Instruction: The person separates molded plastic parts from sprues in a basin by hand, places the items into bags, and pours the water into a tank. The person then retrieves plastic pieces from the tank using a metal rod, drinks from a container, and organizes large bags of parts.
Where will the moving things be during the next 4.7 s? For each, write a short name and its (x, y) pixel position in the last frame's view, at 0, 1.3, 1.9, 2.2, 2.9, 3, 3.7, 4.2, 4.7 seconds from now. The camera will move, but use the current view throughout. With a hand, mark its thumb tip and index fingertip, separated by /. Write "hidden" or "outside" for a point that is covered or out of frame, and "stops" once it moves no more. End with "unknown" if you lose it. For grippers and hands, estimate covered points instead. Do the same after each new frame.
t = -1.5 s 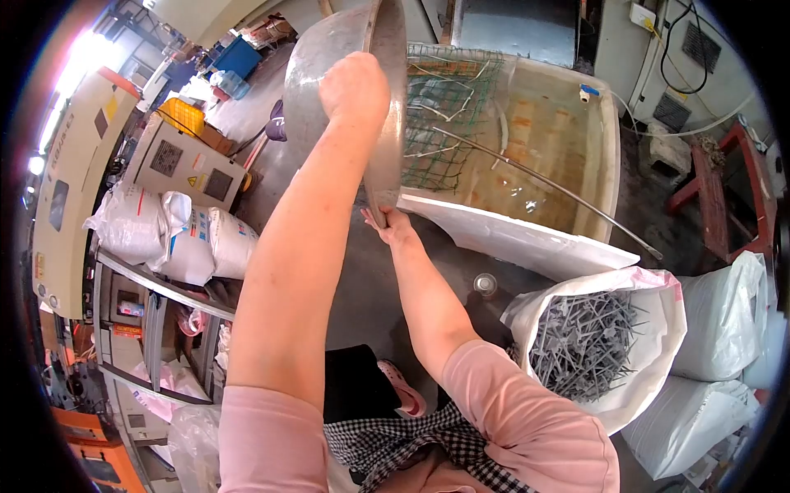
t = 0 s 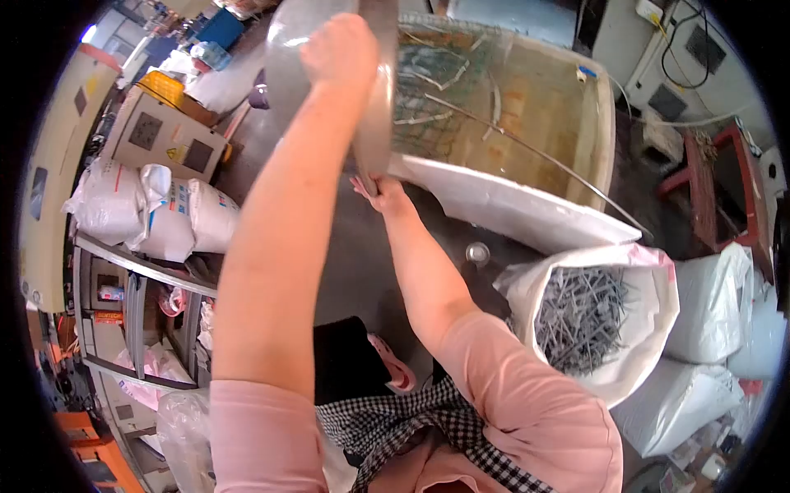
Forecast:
large metal basin: (336, 80) (311, 260) (334, 244) stops
red spray can: (476, 255) (476, 255) (476, 255) (474, 256) (469, 259) (468, 254) (445, 231) (446, 228) (446, 224)
left hand: (353, 31)/(340, 35) (282, 323)/(280, 319) (310, 308)/(314, 309) (315, 305)/(321, 310) (317, 332)/(319, 338) (320, 334)/(322, 340) (326, 338)/(328, 344) (311, 318)/(311, 320) (514, 330)/(486, 308)
right hand: (370, 173)/(363, 171) (370, 263)/(390, 239) (386, 261)/(408, 236) (380, 239)/(385, 231) (468, 256)/(472, 243) (467, 249)/(469, 238) (442, 221)/(444, 216) (429, 242)/(428, 225) (652, 331)/(684, 327)

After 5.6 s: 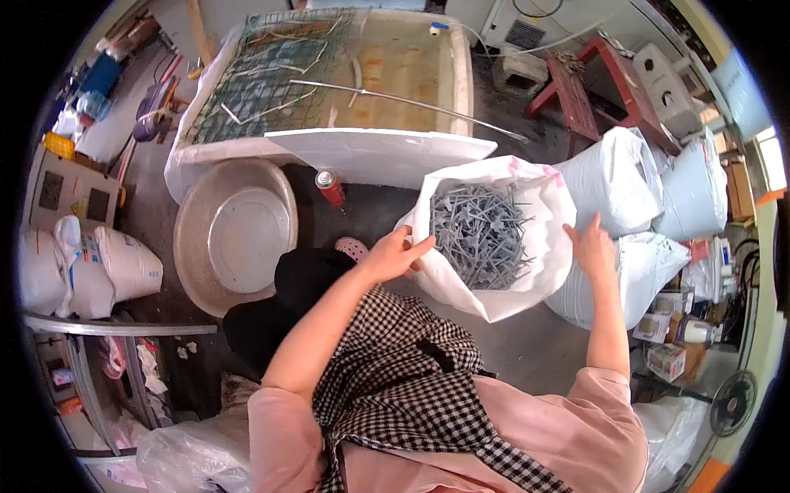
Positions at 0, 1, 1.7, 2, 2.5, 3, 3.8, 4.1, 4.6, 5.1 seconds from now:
white foam board: (380, 157) (380, 126) (377, 137) stops
long metal rod: (413, 102) (413, 102) (413, 102) (413, 102) (413, 102) (413, 102) (413, 102) (413, 102) (413, 102) (396, 119)
left hand: (425, 238)/(415, 232) (294, 134)/(281, 139) (356, 197)/(338, 197) (418, 212)/(398, 216) (438, 223)/(428, 209) (442, 210)/(429, 197) (224, 276)/(227, 271) (230, 287)/(234, 283) (276, 160)/(277, 162) (288, 139)/(290, 141)
right hand: (564, 227)/(590, 216) (466, 96)/(488, 79) (486, 137)/(506, 97) (517, 183)/(512, 142) (523, 151)/(525, 149) (517, 140)/(519, 137) (530, 201)/(531, 175) (532, 208)/(532, 184) (510, 115)/(510, 111) (488, 140)/(492, 137)

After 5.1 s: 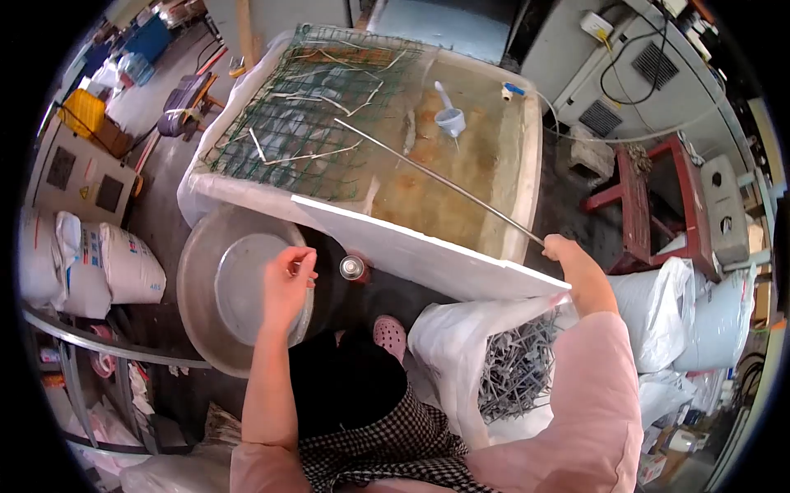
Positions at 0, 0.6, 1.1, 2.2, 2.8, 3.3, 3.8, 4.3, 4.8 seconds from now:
long metal rod: (442, 180) (547, 187) (624, 253) (536, 240) (513, 235) (443, 181) (497, 235) (450, 199) (479, 209)
gray molded plastic part with sprue: (449, 120) (449, 120) (449, 120) (408, 151) (395, 144) (368, 138) hidden hidden hidden
left hand: (313, 256)/(316, 254) (332, 268)/(331, 268) (338, 275)/(335, 273) (343, 278)/(339, 277) (344, 284)/(341, 281) (335, 275)/(333, 273) (339, 285)/(336, 281) (330, 280)/(326, 279) (330, 282)/(326, 280)
right hand: (542, 256)/(547, 250) (651, 241)/(649, 218) (687, 272)/(687, 254) (613, 276)/(611, 264) (594, 277)/(593, 266) (519, 215)/(520, 209) (598, 288)/(595, 275) (533, 237)/(532, 228) (584, 263)/(581, 255)

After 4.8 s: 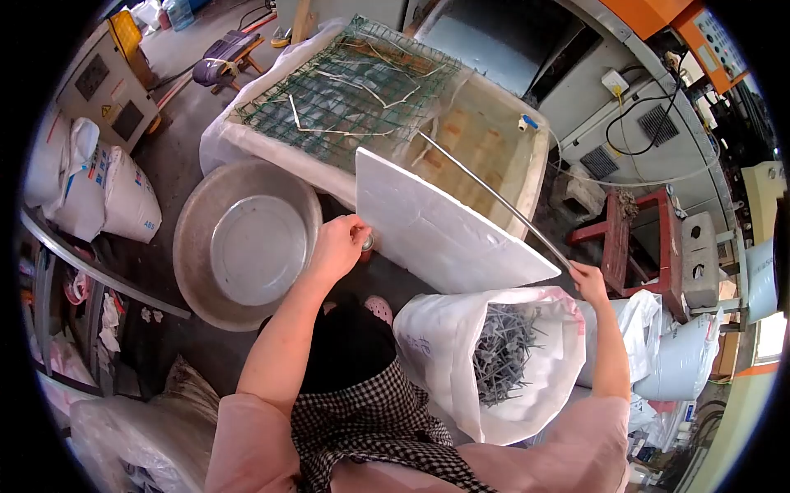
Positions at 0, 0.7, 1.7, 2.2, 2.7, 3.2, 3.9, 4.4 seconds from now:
long metal rod: (500, 198) (469, 184) (461, 168) (462, 167) (469, 186) (452, 176) (480, 210) (508, 201)
right hand: (569, 268)/(567, 262) (529, 233)/(528, 231) (518, 216)/(519, 211) (506, 197)/(507, 192) (532, 223)/(534, 218) (494, 203)/(493, 199) (534, 240)/(531, 241) (608, 257)/(610, 250)

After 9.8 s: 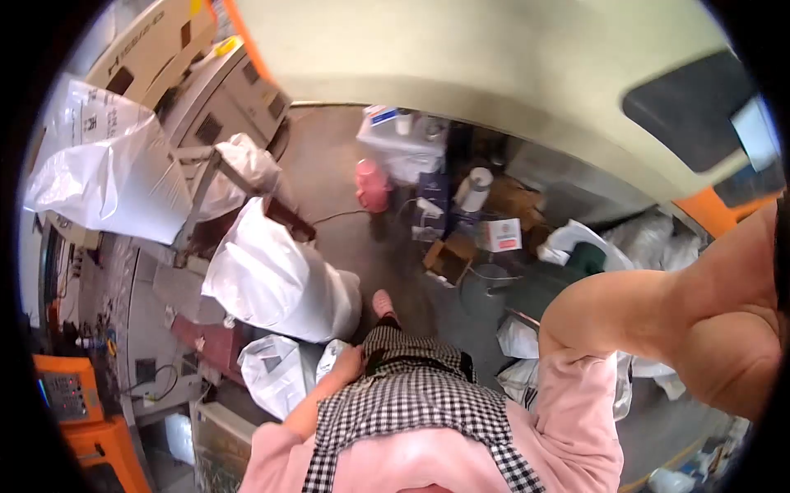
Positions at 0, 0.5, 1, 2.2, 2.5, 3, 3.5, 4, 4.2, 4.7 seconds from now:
clear drinking bottle with white contents: (404, 123) hidden hidden (264, 159) (240, 152) (228, 136) (159, 51) (135, 16) hidden hidden
dark metallic bottle lid: hidden hidden hidden (250, 146) (223, 139) (180, 131) (178, 152) stops
left hand: (365, 365)/(361, 359) (311, 292)/(305, 292) (333, 285)/(328, 288) (241, 158)/(255, 119) (228, 153)/(225, 122) (178, 123)/(172, 112) (182, 167)/(187, 164) (186, 168)/(190, 161) stops

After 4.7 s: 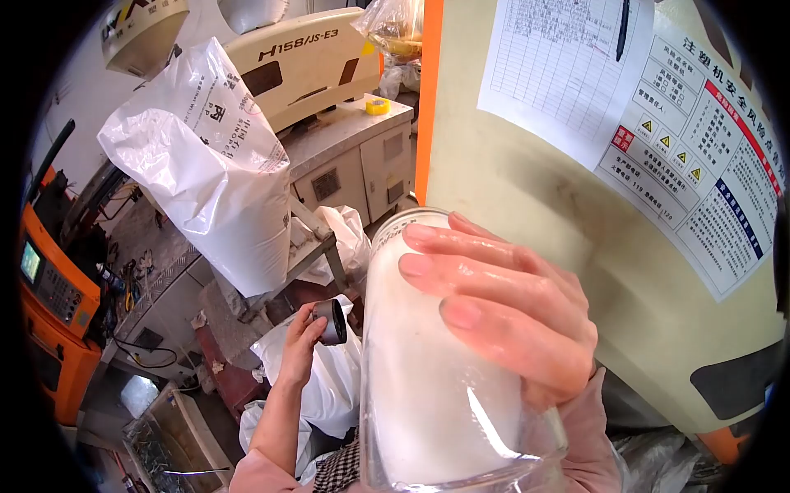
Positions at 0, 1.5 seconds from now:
clear drinking bottle with white contents: (451, 360) (401, 324)
dark metallic bottle lid: (327, 322) (333, 297)
left hand: (322, 319)/(326, 305) (344, 311)/(328, 269)
right hand: (454, 350)/(464, 298) (397, 348)/(404, 294)

